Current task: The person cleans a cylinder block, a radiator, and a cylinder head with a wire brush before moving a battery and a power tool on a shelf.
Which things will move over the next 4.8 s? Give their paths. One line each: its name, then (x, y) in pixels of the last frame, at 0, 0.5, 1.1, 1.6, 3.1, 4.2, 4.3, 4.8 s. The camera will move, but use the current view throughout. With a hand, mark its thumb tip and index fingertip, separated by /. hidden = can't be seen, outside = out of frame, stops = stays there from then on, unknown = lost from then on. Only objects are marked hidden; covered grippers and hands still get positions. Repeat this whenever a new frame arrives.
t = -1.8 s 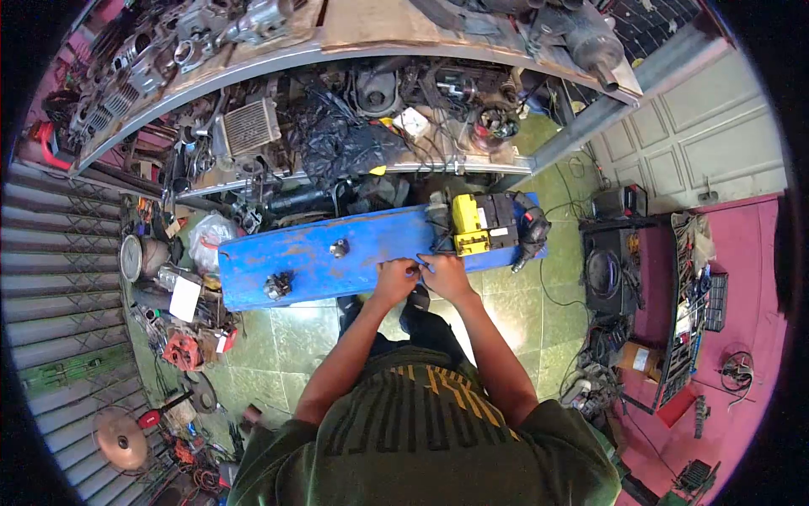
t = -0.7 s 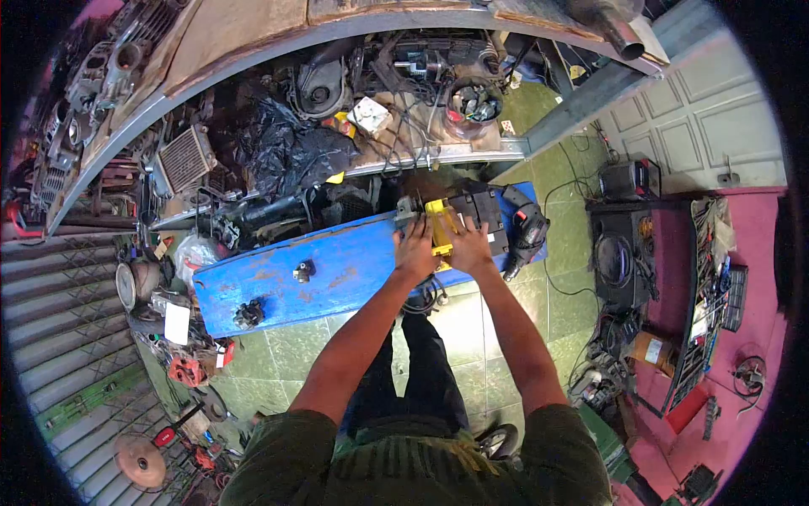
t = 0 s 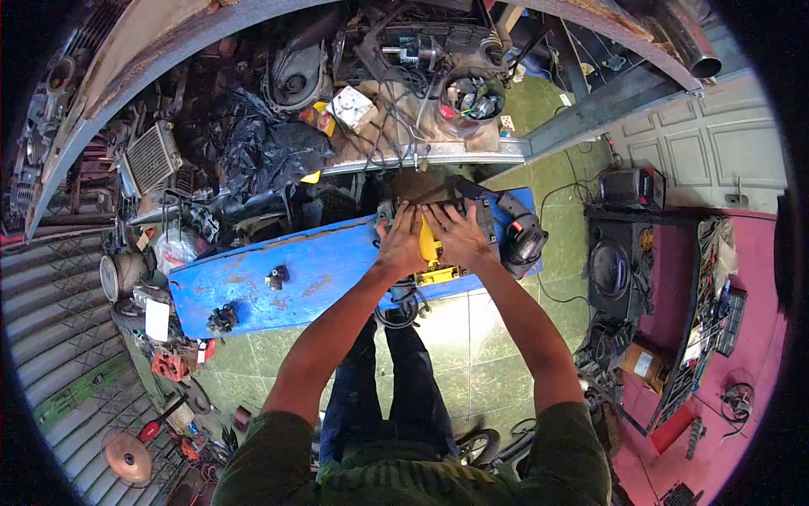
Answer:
left hand: (428, 260)/(418, 206) (428, 263)/(423, 203) (410, 288)/(415, 184) unknown
right hand: (443, 260)/(426, 207) (446, 254)/(432, 204) (447, 281)/(430, 186) unknown

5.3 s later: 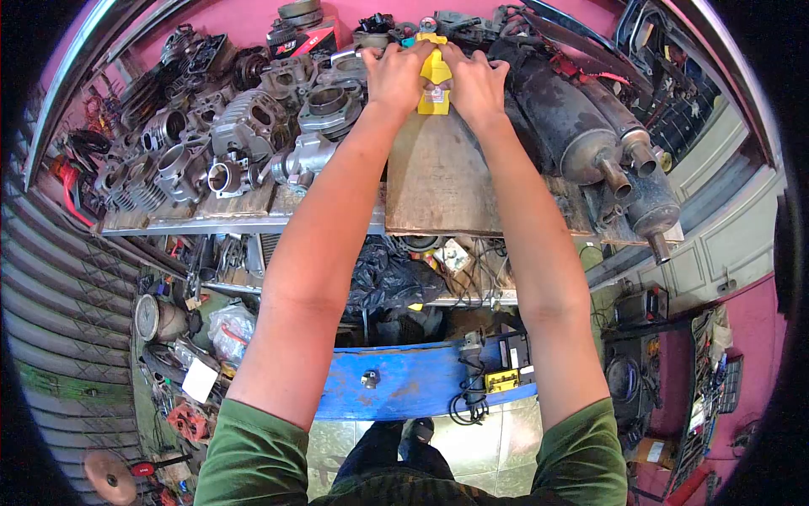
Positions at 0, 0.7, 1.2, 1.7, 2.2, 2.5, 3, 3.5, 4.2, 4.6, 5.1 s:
yellow motorcycle battery: (434, 77) (434, 76) (434, 73) (426, 72) (414, 77) (410, 80) (408, 84) (405, 86) (404, 88) (401, 82) (410, 98)
left hand: (421, 78)/(431, 49) (422, 73)/(432, 39) (423, 80)/(432, 47) (413, 75)/(414, 54) (398, 70)/(403, 61) (391, 65)/(400, 62) (401, 57)/(394, 57) (402, 57)/(398, 56) (402, 54)/(395, 51) (396, 49)/(390, 47) (405, 55)/(409, 50)
right hand: (449, 82)/(442, 46) (449, 81)/(440, 44) (450, 83)/(441, 49) (431, 85)/(424, 52) (433, 83)/(419, 57) (428, 74)/(418, 53) (424, 69)/(420, 55) (418, 61)/(413, 41) (420, 66)/(412, 48) (416, 56)/(410, 43) (429, 60)/(428, 47)

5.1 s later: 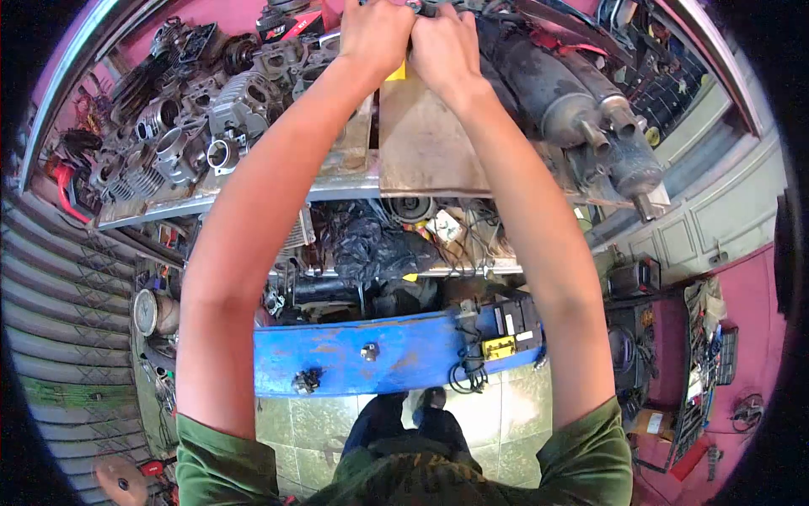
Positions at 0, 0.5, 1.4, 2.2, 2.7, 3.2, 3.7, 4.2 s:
black ribbed battery with white top label: (511, 319) (511, 319) (511, 319) (510, 321) (509, 318) (506, 315) (510, 308) (533, 310)
left hand: (392, 33)/(396, 27) (545, 242)/(545, 237) (510, 336)/(509, 316) (503, 339)/(507, 308) (502, 335)/(507, 307) (500, 331)/(507, 301) (500, 325)/(511, 293) (522, 334)/(533, 286)
right hand: (415, 35)/(414, 24) (566, 247)/(567, 226) (517, 338)/(516, 312) (521, 334)/(512, 309) (519, 331)/(511, 308) (515, 327)/(509, 301) (519, 323)/(514, 294) (546, 330)/(539, 289)

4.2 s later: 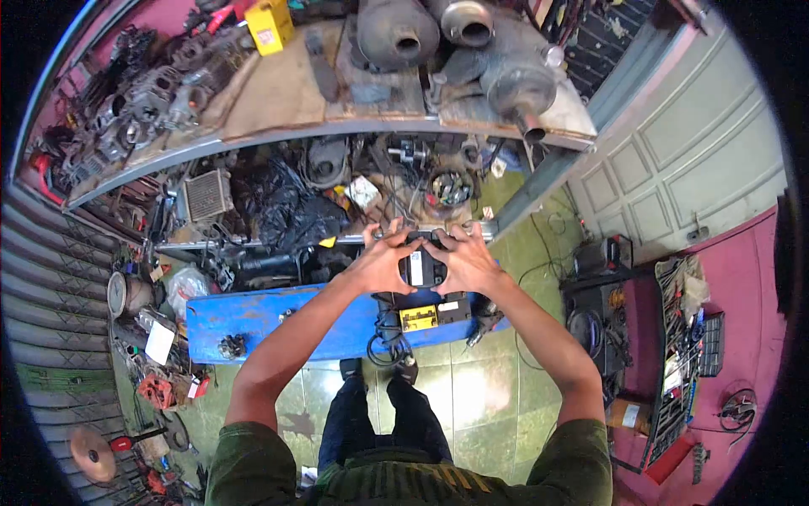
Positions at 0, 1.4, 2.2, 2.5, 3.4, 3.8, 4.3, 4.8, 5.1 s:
black ribbed battery with white top label: (422, 266) (251, 83) (244, 91) (270, 62) (285, 34) (291, 29) (298, 34) stops
left hand: (409, 294)/(420, 238) (234, 96)/(254, 48) (240, 94)/(237, 56) (257, 72)/(261, 40) (266, 39)/(273, 14) (277, 27)/(278, 3) (283, 23)/(284, 2) stops
right hand: (441, 291)/(426, 241) (265, 86)/(263, 42) (263, 84)/(251, 56) (287, 62)/(275, 36) (299, 29)/(288, 11) (296, 22)/(292, 14) (294, 11)/(297, 8) stops

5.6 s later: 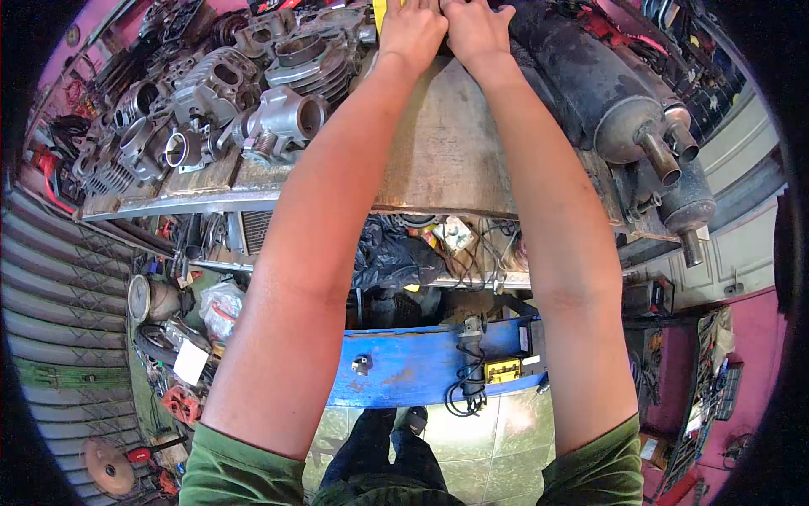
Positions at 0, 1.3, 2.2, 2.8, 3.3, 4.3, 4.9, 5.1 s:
black ribbed battery with white top label: (445, 40) hidden hidden hidden hidden hidden (448, 2) (448, 2)
black battery with colourful side label: (533, 336) (533, 336) (537, 340) (535, 339) (533, 336) (573, 349) (518, 276) (477, 150)
left hand: (429, 18)/outside (555, 332)/(562, 322) (533, 359)/(537, 327) (523, 355)/(536, 326) (523, 355)/(536, 328) (550, 386)/(583, 349) (450, 354)/(537, 275) (421, 246)/(495, 108)
right hand: (449, 8)/(445, 1) (575, 334)/(578, 315) (545, 360)/(541, 329) (541, 355)/(536, 329) (540, 355)/(537, 330) (582, 380)/(589, 354) (545, 355)/(557, 295) (535, 248)/(515, 121)

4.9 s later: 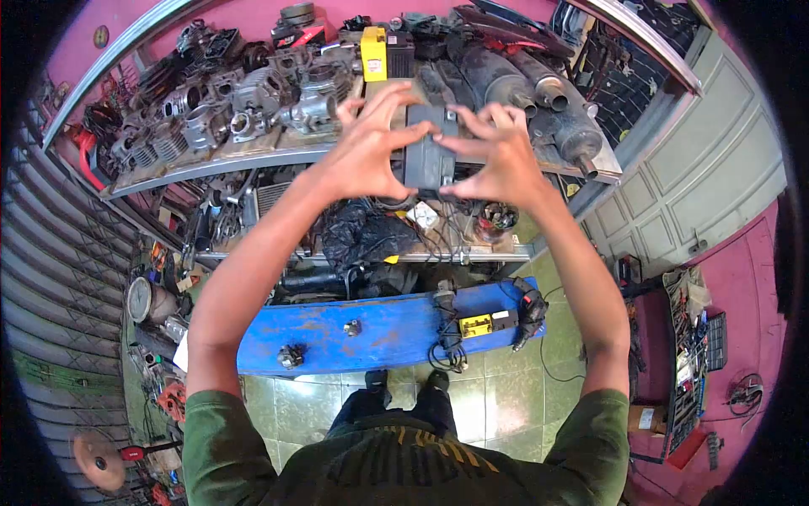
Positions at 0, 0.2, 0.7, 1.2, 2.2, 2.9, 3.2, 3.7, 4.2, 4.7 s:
black battery with colourful side label: (430, 151) (402, 104) (392, 103) (389, 97) (390, 94) (389, 73) stops
left hand: (404, 190)/(428, 133) (386, 144)/(408, 87) (388, 120)/(392, 76) (398, 118)/(378, 77) (365, 102)/(377, 68) (364, 73)/(369, 47) stops
right hand: (456, 192)/(438, 140) (437, 141)/(416, 90) (415, 110)/(400, 82) (414, 111)/(407, 91) (415, 91)/(404, 67) (409, 70)/(400, 52) (406, 62)/(404, 51) (406, 61)/(404, 52) (405, 61)/(404, 54) (403, 67)/(402, 50)

